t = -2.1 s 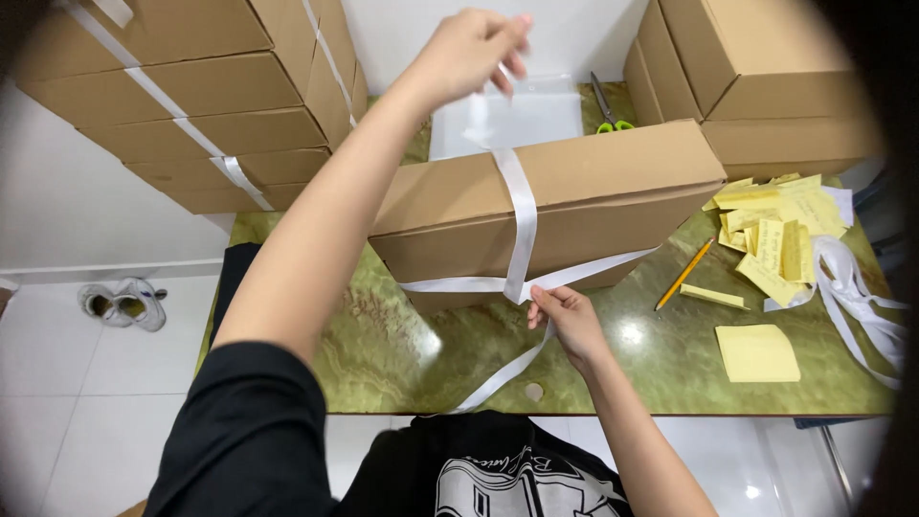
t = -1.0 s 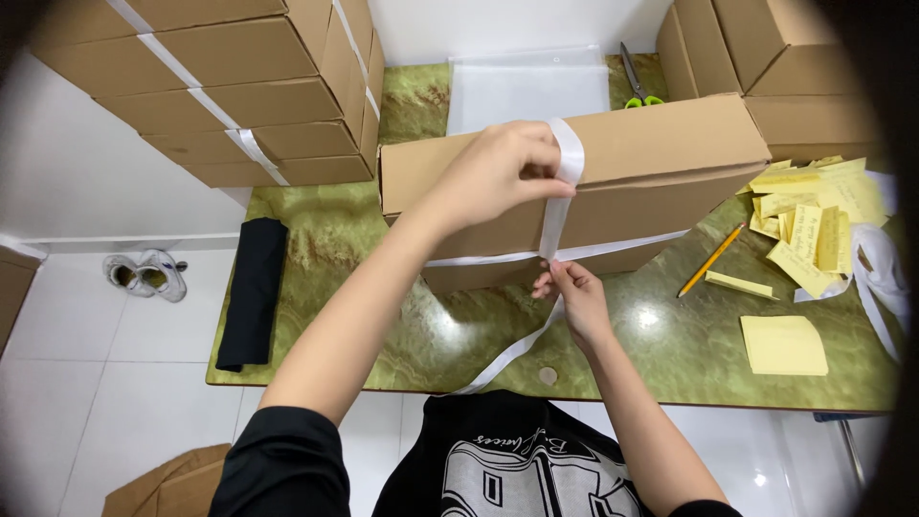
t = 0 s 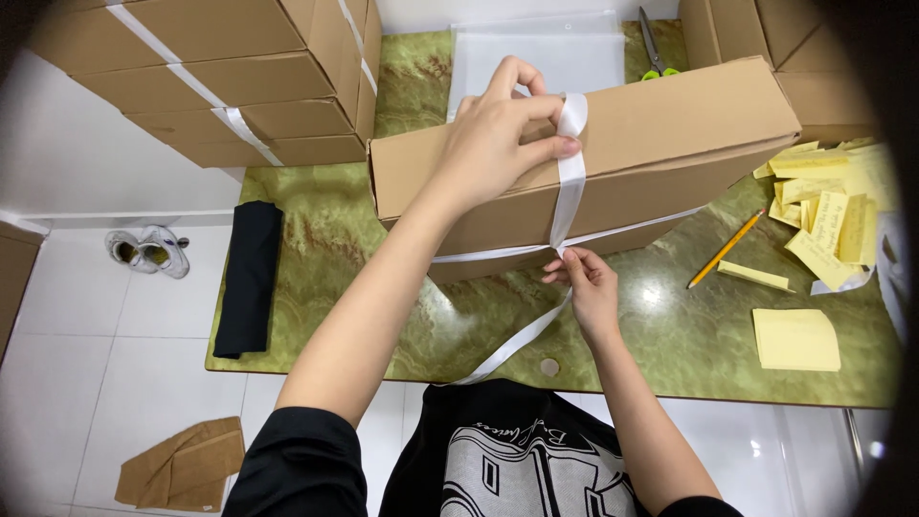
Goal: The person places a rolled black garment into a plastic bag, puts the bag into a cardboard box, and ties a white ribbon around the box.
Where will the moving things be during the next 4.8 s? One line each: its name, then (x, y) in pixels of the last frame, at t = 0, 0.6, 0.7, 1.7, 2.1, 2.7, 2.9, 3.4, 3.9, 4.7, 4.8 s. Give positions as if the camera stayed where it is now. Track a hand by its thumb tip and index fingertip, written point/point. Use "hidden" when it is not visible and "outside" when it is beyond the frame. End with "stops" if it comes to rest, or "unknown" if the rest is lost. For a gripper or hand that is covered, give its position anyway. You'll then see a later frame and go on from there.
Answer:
brown cardboard box: (577, 172) (577, 172) (581, 176) (565, 173) (559, 155) (530, 173) (554, 260) (533, 269) (536, 262) (546, 235) (546, 237)
white satin ribbon: (560, 241) (560, 243) (560, 242) (542, 237) (537, 219) (502, 229) (477, 302) (512, 226) (526, 208) (546, 235) (544, 236)
left hand: (576, 145)/(557, 146) (567, 133)/(553, 40) (566, 128)/(566, 83) (558, 167)/(559, 68) (533, 126)/(506, 57) (447, 128)/(407, 64) (407, 238)/(479, 89) (481, 324)/(533, 204) (512, 324)/(532, 245) (544, 340)/(547, 314) (539, 334)/(542, 309)
right hand: (567, 252)/(558, 256) (551, 264)/(544, 261) (551, 264)/(545, 262) (532, 293)/(526, 293) (539, 276)/(540, 290) (555, 246)/(538, 238) (568, 195)/(538, 195) (618, 60)/(550, 85) (624, 43)/(559, 59) (580, 291)/(562, 284) (573, 310)/(557, 307)

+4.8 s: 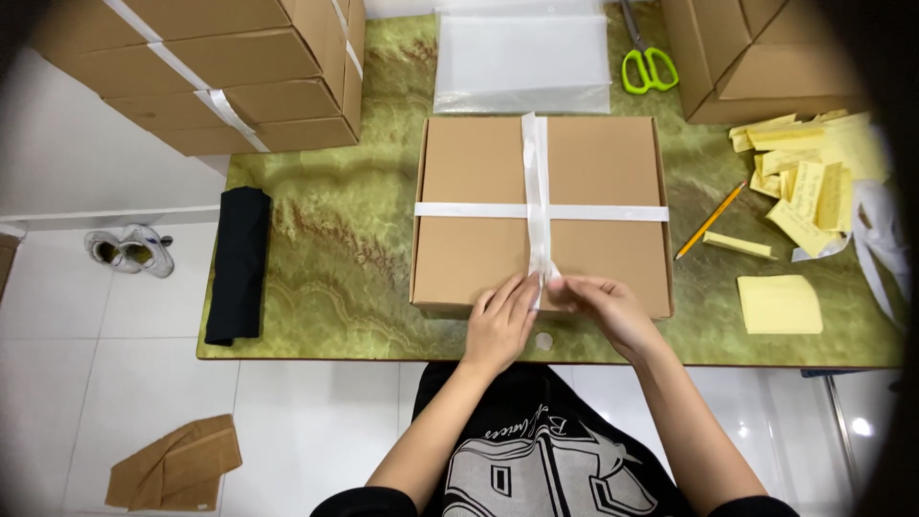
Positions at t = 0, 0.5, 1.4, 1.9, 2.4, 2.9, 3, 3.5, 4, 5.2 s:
left hand: (537, 309)/(538, 284) (534, 273)/(537, 247) (537, 255)/(532, 206) (534, 256)/(535, 213) (534, 258)/(537, 212) (535, 250)/(537, 206) (536, 251)/(536, 207) (536, 247)/(533, 204) (535, 247)/(519, 206) (531, 239)/(529, 208)
right hand: (569, 284)/(553, 283) (558, 352)/(542, 353) (520, 115)/(534, 121) (518, 78)/(518, 86) (482, 95)/(491, 101) (492, 92)/(506, 111) (491, 89)/(502, 104) (519, 25)/(508, 21) (576, 137)/(563, 112) (551, 140)/(530, 118)

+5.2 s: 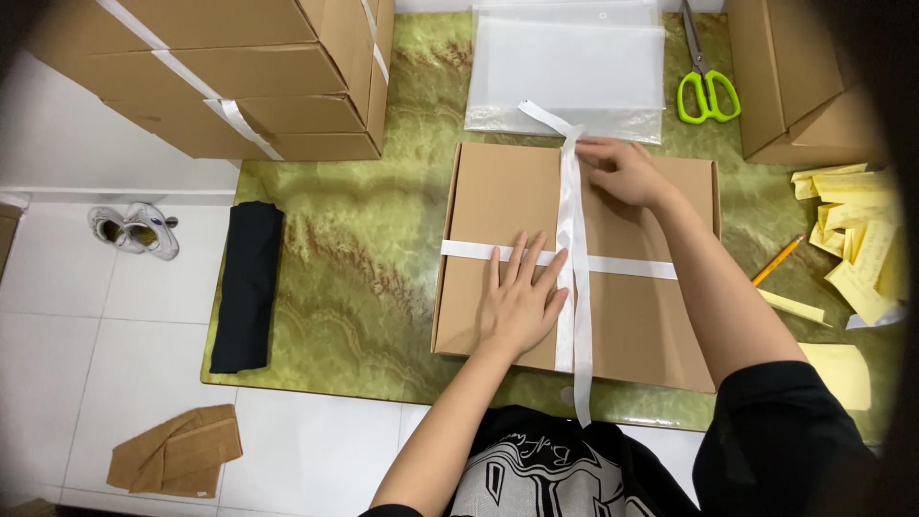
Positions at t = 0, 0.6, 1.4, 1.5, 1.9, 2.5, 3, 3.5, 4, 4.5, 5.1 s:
white satin ribbon: (574, 260) (575, 261) (579, 267) (579, 268) (581, 268) (589, 273) (578, 271) (577, 272) (577, 270) (578, 270) (585, 275)
right hand: (594, 173)/(572, 146) (574, 153)/(564, 143) (606, 147)/(593, 147) (610, 148)/(596, 147) (613, 177)/(613, 168) (598, 325)/(582, 332) (576, 409)/(572, 405) (638, 273)/(631, 256) (587, 182)/(578, 149) (592, 164)/(581, 157) (609, 194)/(612, 174)

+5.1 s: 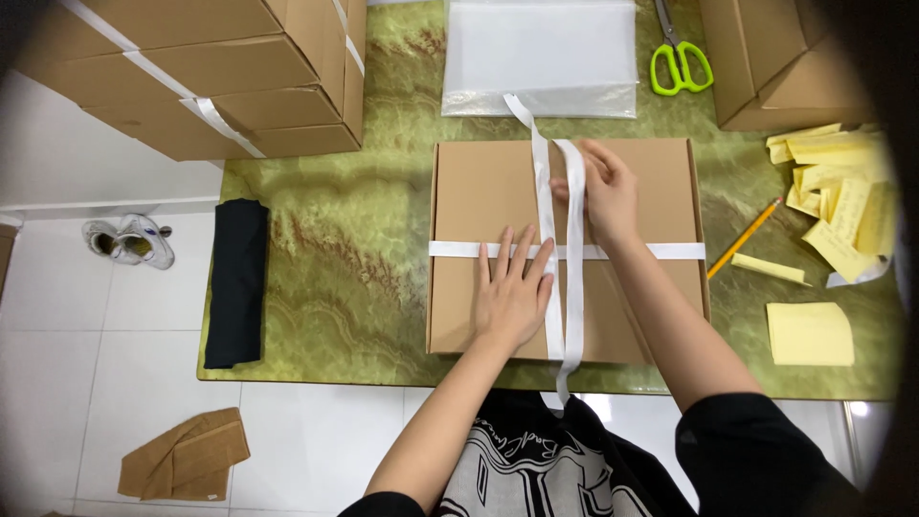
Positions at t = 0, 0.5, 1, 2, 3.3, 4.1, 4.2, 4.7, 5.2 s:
white satin ribbon: (564, 250) (577, 260) (573, 246) (565, 242) (561, 261) (561, 265) (558, 269) stops
left hand: (552, 279)/(551, 243) (587, 288)/(577, 280) (606, 200)/(598, 192) (569, 265)/(565, 264) (548, 299)/(530, 277) (538, 273)/(534, 280) (536, 266)/(525, 262) (542, 289)/(527, 284) (542, 290)/(525, 282)
right hand: (583, 168)/(585, 149) (605, 246)/(594, 242) (590, 239)/(592, 239) (594, 234)/(589, 209) (580, 407)/(571, 408) (565, 281)/(553, 277) (570, 307)/(557, 305) (550, 305)/(536, 302) (557, 306)/(547, 293)

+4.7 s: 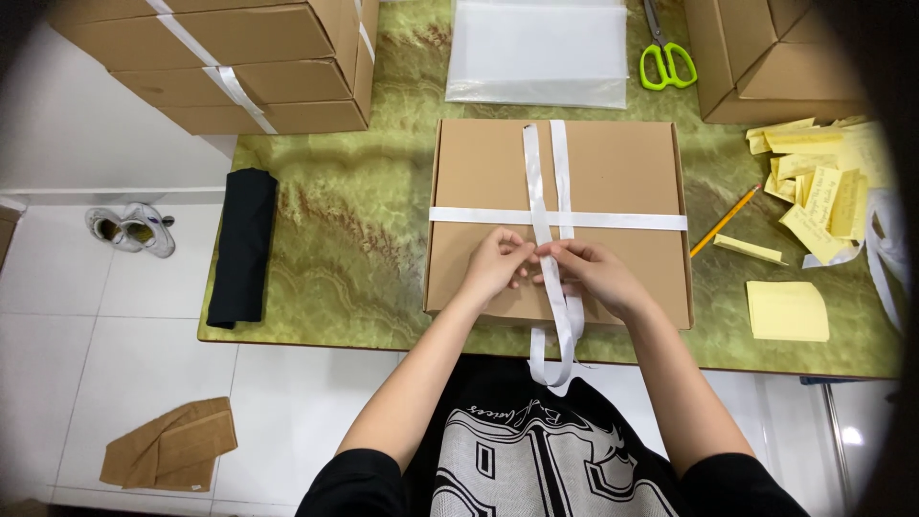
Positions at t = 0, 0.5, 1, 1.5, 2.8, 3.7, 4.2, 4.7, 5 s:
white satin ribbon: (553, 230) (547, 230) (562, 229) (561, 224) (563, 214) stops
left hand: (536, 247)/(522, 244) (536, 250)/(520, 243) (522, 227)/(514, 239) (527, 200)/(530, 193) (568, 150)/(541, 122) (570, 230)/(579, 197) (559, 320)/(592, 292) (574, 311)/(573, 315) (473, 295)/(469, 303)
right hand: (543, 250)/(530, 251) (550, 255)/(541, 246) (571, 260)/(552, 267) (564, 274)/(544, 271) (561, 150)/(560, 153) (547, 160)/(550, 159) (551, 152)/(552, 153) stops

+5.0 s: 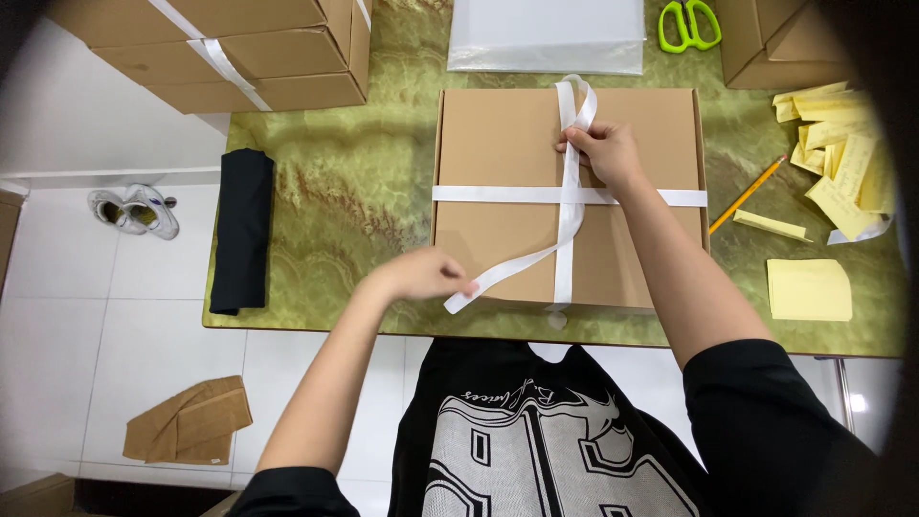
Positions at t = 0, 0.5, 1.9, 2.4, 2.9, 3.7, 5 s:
brown cardboard box: (569, 197) (569, 197) (562, 257) stops
white satin ribbon: (570, 197) (569, 196) (560, 256) (550, 270) stops
left hand: (477, 285)/(473, 293) (582, 234)/(568, 240) (505, 249)/(500, 249) (502, 277)/(496, 271) (536, 266)/(551, 264) (535, 278)/(557, 272) (527, 272)/(556, 274)
right hand: (562, 131)/(561, 134) (558, 129)/(560, 129) (577, 220)/(576, 239) (552, 255)/(557, 278) (561, 257)/(559, 280) (717, 275)/(781, 241) (578, 295)/(588, 286)

